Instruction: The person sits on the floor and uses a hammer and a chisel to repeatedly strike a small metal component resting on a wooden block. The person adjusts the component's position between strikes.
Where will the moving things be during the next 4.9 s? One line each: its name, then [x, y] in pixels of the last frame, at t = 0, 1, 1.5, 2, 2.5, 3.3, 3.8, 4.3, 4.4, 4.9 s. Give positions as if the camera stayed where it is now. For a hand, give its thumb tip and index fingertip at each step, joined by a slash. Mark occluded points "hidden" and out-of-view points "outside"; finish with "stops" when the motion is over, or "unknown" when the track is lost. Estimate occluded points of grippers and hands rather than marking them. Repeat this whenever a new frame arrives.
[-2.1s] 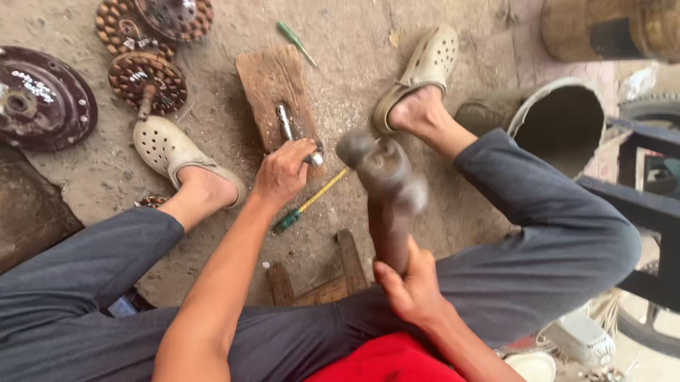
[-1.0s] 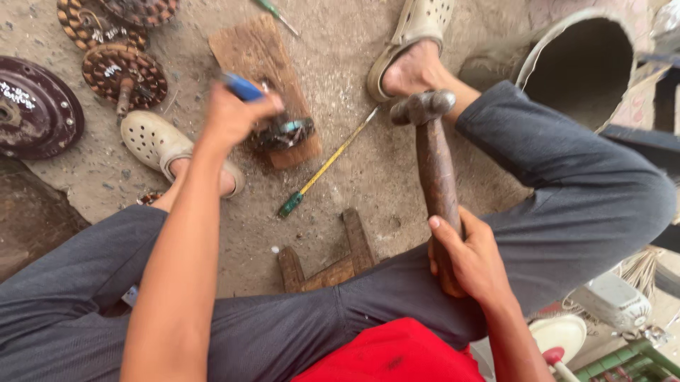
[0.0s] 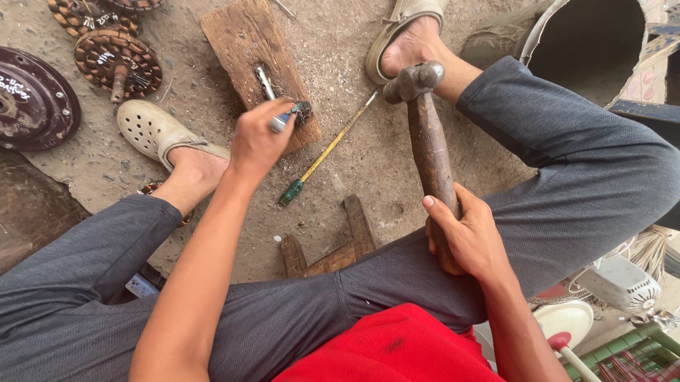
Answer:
ball-peen hammer with wooden handle: [429, 151] [359, 154] [443, 158] [421, 155] [421, 150] [337, 173] [348, 184] [474, 157] [472, 150] [444, 157]
chisel with blue grip: [280, 121] [302, 121] [245, 81] [253, 100] [267, 121] [296, 131] [301, 137] [286, 95] [287, 92] [284, 90]
small motor stator with steel shaft: [289, 108] [289, 108] [289, 108] [289, 108] [289, 108] [289, 108] [289, 108] [292, 108] [292, 111] [289, 123]
left hand: [294, 116]/[292, 106] [302, 127]/[298, 98] [272, 86]/[266, 83] [276, 104]/[276, 106] [282, 120]/[281, 116] [308, 136]/[290, 91] [310, 141]/[301, 112] [293, 112]/[275, 97] [297, 112]/[278, 93] [299, 114]/[293, 101]
right hand: [426, 197]/[432, 208] [372, 211]/[383, 208] [433, 191]/[424, 200] [416, 189]/[419, 204] [415, 190]/[419, 204] [369, 228]/[381, 205] [377, 227]/[392, 216] [465, 200]/[456, 209] [461, 200]/[457, 210] [436, 203]/[437, 211]

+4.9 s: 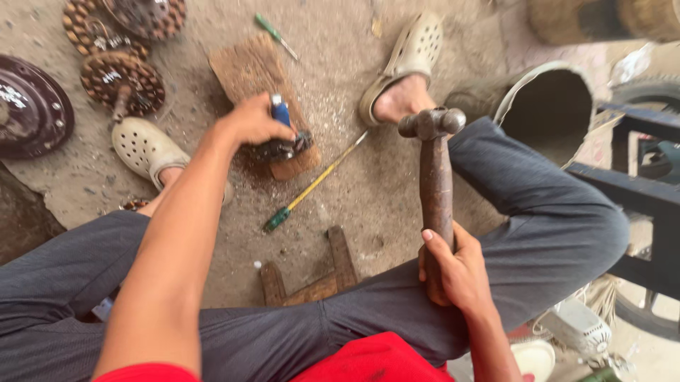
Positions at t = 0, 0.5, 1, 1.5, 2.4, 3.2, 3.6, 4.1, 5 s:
ball-peen hammer with wooden handle: [436, 189] [372, 104] [355, 137] [328, 135] [328, 135] [328, 135] [328, 135] [328, 135] [352, 197]
chisel with blue grip: [280, 112] [242, 163] [298, 184] [323, 177] [344, 170] hidden hidden [298, 149] [303, 144]
small motor stator with steel shaft: [284, 144] [282, 130] [282, 130] [282, 130] [291, 134] [290, 129] [273, 128] [290, 117] [277, 139]
left hand: [294, 136]/[288, 123] [254, 179]/[224, 181] [293, 194]/[294, 183] [314, 191]/[312, 181] [285, 151]/[286, 129] [298, 137]/[289, 117] [310, 143]/[279, 126] [308, 144]/[286, 120] [313, 143]/[286, 120]
right hand: [426, 231]/[425, 238] [379, 145]/[398, 142] [357, 167]/[375, 156] [320, 185]/[317, 167] [341, 177]/[342, 160] [299, 157]/[294, 140] [281, 152]/[277, 123] [343, 183]/[373, 166] [365, 261]/[380, 241]

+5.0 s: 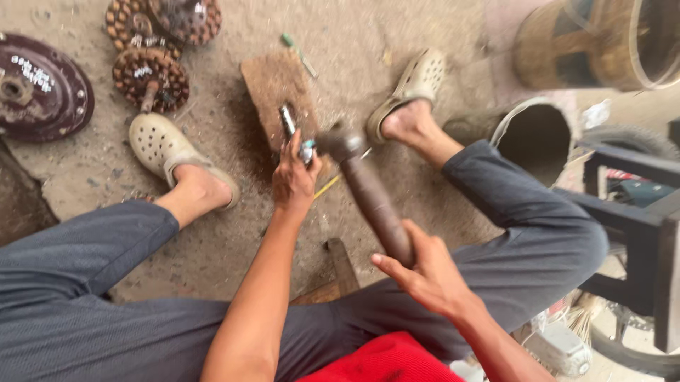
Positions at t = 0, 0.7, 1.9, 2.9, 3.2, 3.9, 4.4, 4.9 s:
ball-peen hammer with wooden handle: [370, 193] [352, 202] [366, 150] [345, 160] stops
chisel with blue grip: [307, 154] hidden [301, 125] [345, 194] [359, 170] [310, 143] [311, 162] [321, 185]
left hand: [316, 154]/[295, 130] [312, 161]/[295, 136] [315, 132]/[302, 140] [338, 197]/[341, 197] [287, 149]/[286, 138] stops
right hand: [377, 255]/[388, 239] [366, 248]/[381, 244] [362, 167]/[379, 174] [344, 199]/[347, 193] [352, 169]/[346, 158] [322, 143]/[324, 149] [314, 161]/[313, 164] [328, 188]/[323, 187]

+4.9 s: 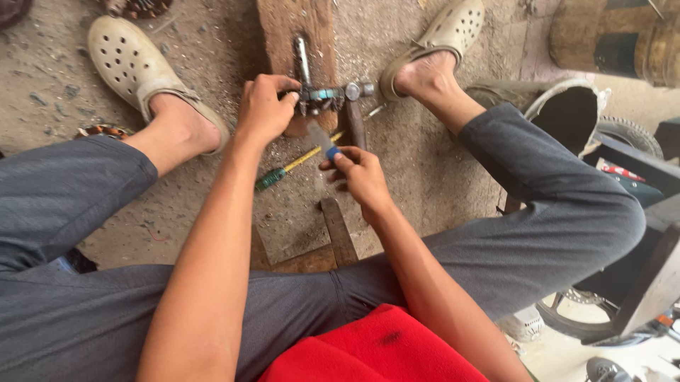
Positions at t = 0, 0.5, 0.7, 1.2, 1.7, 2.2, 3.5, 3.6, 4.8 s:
ball-peen hammer with wooden handle: [356, 127] [356, 127] [356, 127] [356, 127] [356, 127] [356, 127] [356, 127] [356, 127] [384, 112]
chisel with blue grip: [329, 150] [334, 139] [333, 150] [328, 135] [325, 125] [317, 119] hidden hidden [309, 114]
small motor stator with steel shaft: [312, 94] [316, 110] [314, 113] [311, 113] [310, 118] [336, 114] [375, 92] [373, 88] [389, 30]
left hand: [294, 95]/[295, 83] [290, 106]/[295, 81] [291, 112]/[292, 80] [285, 105]/[296, 93] [288, 105]/[303, 84] [294, 115]/[303, 77] [305, 102]/[313, 80] [307, 105]/[309, 89] [295, 108]/[324, 82]
right hand: [338, 154]/[330, 152] [341, 152]/[335, 142] [337, 158]/[334, 148] [340, 159]/[328, 142] [344, 153]/[332, 130] [327, 147]/[317, 119] [317, 118]/[315, 95] [316, 113]/[314, 95] [377, 126]/[378, 128]

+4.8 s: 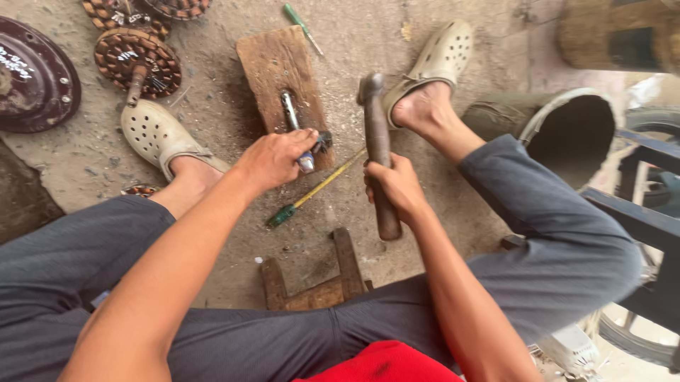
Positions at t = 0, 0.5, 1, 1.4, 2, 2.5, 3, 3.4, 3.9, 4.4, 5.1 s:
ball-peen hammer with wooden handle: [378, 149] [405, 220] [344, 216] [374, 217] [355, 214] [415, 212] [369, 217] [404, 214] [407, 207] [418, 205] [414, 208]
chisel with blue grip: [305, 161] [316, 150] [311, 145] [308, 172] [320, 154] [329, 140] [320, 167] [311, 143] [306, 133] [284, 135] [309, 147]
small motor stator with steel shaft: [303, 134] [229, 213] [229, 213] [229, 213] [229, 213] [229, 213] [229, 213] [229, 213] [305, 158] [297, 127] [297, 127]
left hand: [291, 158]/[316, 131] [300, 161]/[321, 141] [302, 155]/[317, 143] [311, 157]/[322, 129] [314, 151]/[327, 134] [312, 153]/[327, 143] [313, 162]/[325, 146] [321, 154]/[316, 145] [316, 143]/[304, 142] [302, 138]/[298, 134] [308, 142]/[305, 125]
right hand: [368, 167]/[371, 167] [383, 263]/[394, 258] [370, 277]/[381, 266] [385, 268]/[392, 269] [376, 276]/[392, 267] [386, 267]/[393, 261] [377, 258]/[387, 263] [393, 260]/[402, 269] [394, 257]/[401, 267] [403, 251]/[404, 260] [399, 257]/[402, 250]

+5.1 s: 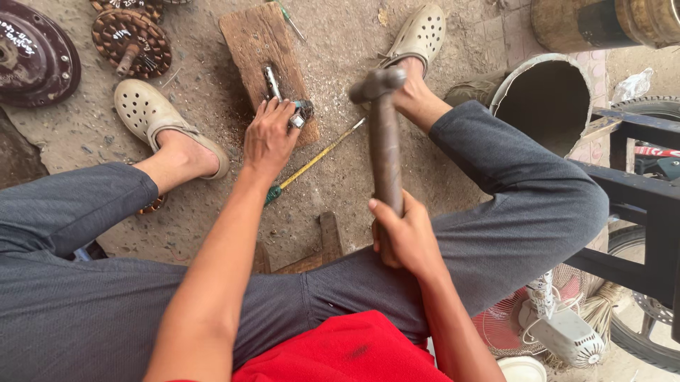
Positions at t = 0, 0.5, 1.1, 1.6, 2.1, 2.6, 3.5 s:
ball-peen hammer with wooden handle: [386, 157] [332, 167] [328, 160] [348, 146] [321, 182] [363, 149] [371, 137]
chisel with blue grip: [295, 121] hidden hidden [301, 120] [300, 118] [300, 116] [261, 104]
left hand: [294, 116]/[291, 100] [292, 118]/[283, 92] [284, 123]/[287, 98] [294, 129]/[285, 103] [292, 114]/[284, 91] [295, 124]/[288, 98] [270, 109]/[265, 95]
right hand: [372, 201]/[377, 200] [349, 208]/[362, 179] [346, 203]/[366, 190] [349, 198]/[367, 190] [336, 212]/[355, 197] [358, 199]/[371, 200] [370, 184]/[378, 192]

